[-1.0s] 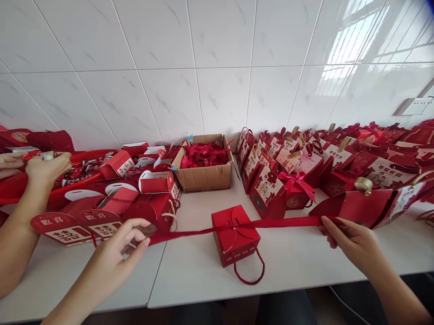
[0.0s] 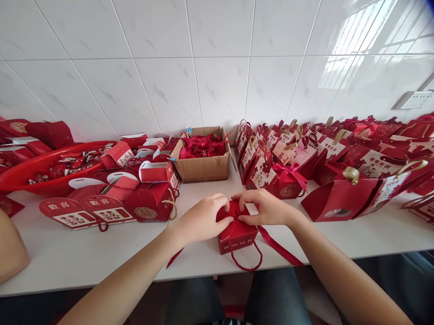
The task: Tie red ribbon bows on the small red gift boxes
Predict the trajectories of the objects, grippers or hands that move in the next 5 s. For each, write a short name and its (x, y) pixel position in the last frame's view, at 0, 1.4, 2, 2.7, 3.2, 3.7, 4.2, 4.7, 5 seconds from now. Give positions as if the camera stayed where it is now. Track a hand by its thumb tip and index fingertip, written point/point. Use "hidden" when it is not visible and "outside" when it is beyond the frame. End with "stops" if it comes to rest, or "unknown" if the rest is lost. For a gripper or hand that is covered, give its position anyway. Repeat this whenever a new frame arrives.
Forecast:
small red square gift box with cord handle: (236, 227) (235, 234) (235, 230) (234, 230) (235, 228) (232, 228) (232, 228) (227, 223) (227, 224)
red satin ribbon: (235, 218) (233, 224) (234, 221) (233, 223) (234, 222) (231, 221) (232, 221) (228, 215) (228, 213)
left hand: (231, 218)/(227, 217) (226, 217)/(227, 222) (235, 249)/(234, 217) (232, 248)/(231, 225) (233, 249)/(231, 217) (215, 212)/(207, 231) (219, 217)/(211, 231) (211, 207)/(206, 221) (212, 207)/(212, 204)
right hand: (242, 218)/(246, 217) (241, 218)/(242, 220) (240, 255)/(236, 219) (240, 256)/(238, 224) (239, 254)/(235, 220) (245, 224)/(257, 234) (248, 217)/(259, 227) (252, 213)/(261, 224) (251, 213)/(248, 216)

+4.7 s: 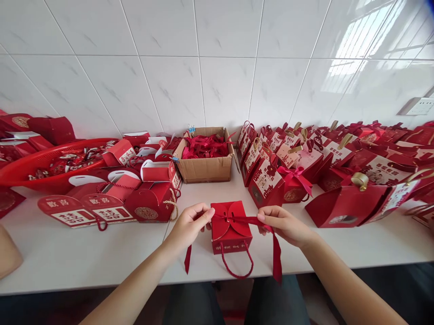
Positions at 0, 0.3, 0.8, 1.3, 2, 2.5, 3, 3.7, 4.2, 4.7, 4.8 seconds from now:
small red square gift box with cord handle: (231, 227) (232, 227) (232, 227) (230, 229) (230, 227) (229, 228) (228, 235) stops
red satin ribbon: (233, 218) (232, 216) (232, 210) (228, 209) (229, 213) (221, 213) (230, 208) (228, 212) stops
left hand: (215, 210)/(209, 224) (216, 209)/(216, 207) (229, 203)/(232, 205) (232, 215)/(230, 202) (214, 209)/(208, 211) (196, 218)/(204, 217) (232, 200)/(229, 201) (225, 211)/(224, 214) (225, 216)/(223, 219) (222, 212)/(220, 208) (224, 213)/(221, 203)
right hand: (257, 217)/(266, 229) (257, 217)/(253, 221) (236, 210)/(234, 203) (232, 211)/(226, 215) (231, 214)/(226, 220) (231, 214)/(220, 212) (226, 217)/(230, 230) (227, 212)/(231, 228) (228, 211)/(232, 228) (229, 210)/(230, 226) (229, 211)/(230, 225)

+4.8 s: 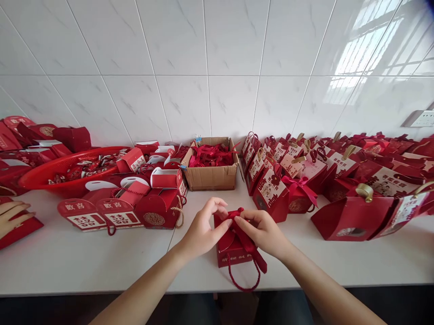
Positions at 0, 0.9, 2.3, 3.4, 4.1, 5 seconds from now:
left hand: (230, 219)/(228, 210) (236, 220)/(233, 217) (232, 223)/(234, 220) (229, 220)/(232, 221) (230, 221)/(235, 225) (229, 217)/(234, 220)
right hand: (235, 218)/(236, 232) (241, 222)/(235, 227) (241, 232)/(236, 218) (255, 222)/(243, 210) (246, 213)/(237, 211) (253, 220)/(235, 219)

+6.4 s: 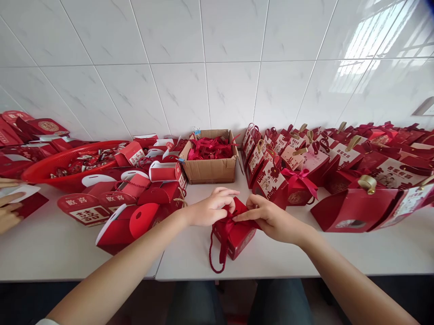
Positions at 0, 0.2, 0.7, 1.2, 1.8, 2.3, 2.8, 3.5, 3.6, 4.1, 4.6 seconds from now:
left hand: (224, 213)/(229, 218) (225, 210)/(231, 218) (218, 212)/(231, 211) (223, 216)/(226, 217) (236, 204)/(229, 220) (239, 203)/(232, 217) (238, 201)/(233, 211) (237, 208)/(228, 220) (237, 212)/(227, 219) (234, 209)/(229, 218) (234, 203)/(228, 217)
right hand: (253, 217)/(233, 222) (253, 217)/(233, 221) (253, 216)/(232, 220) (251, 213)/(233, 210) (251, 214)/(234, 217) (253, 219)/(229, 220) stops

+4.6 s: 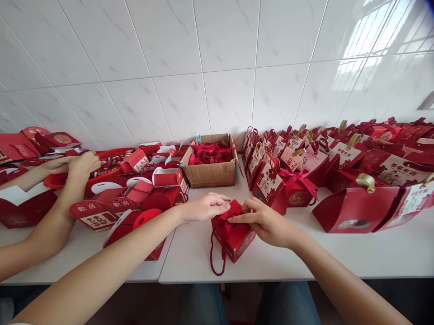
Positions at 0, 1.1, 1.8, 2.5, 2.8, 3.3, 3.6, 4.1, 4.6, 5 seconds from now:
red satin ribbon: (225, 221) (238, 219) (240, 221) (238, 217) stops
left hand: (232, 206)/(227, 220) (236, 218)/(216, 220) (239, 220)/(229, 225) (239, 214)/(233, 217) (233, 202)/(227, 217) (240, 215)/(228, 218) (239, 217)/(226, 218) (238, 214)/(228, 218) (240, 218)/(232, 218) (238, 215)/(232, 216)
right hand: (249, 220)/(228, 223) (250, 205)/(243, 200) (252, 226)/(268, 242) (250, 237)/(264, 252) (265, 204)/(271, 226) (245, 203)/(257, 214) (245, 204)/(258, 213) (254, 199)/(260, 211) (251, 230)/(262, 253) (247, 238)/(255, 260)

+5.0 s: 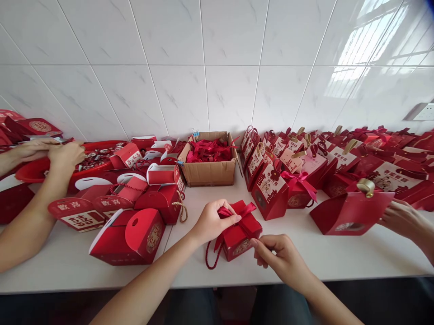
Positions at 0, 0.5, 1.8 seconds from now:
left hand: (240, 216)/(233, 217) (240, 216)/(232, 217) (227, 207)/(225, 199)
right hand: (251, 241)/(257, 264) (257, 238)/(264, 262) (254, 208)/(264, 223)

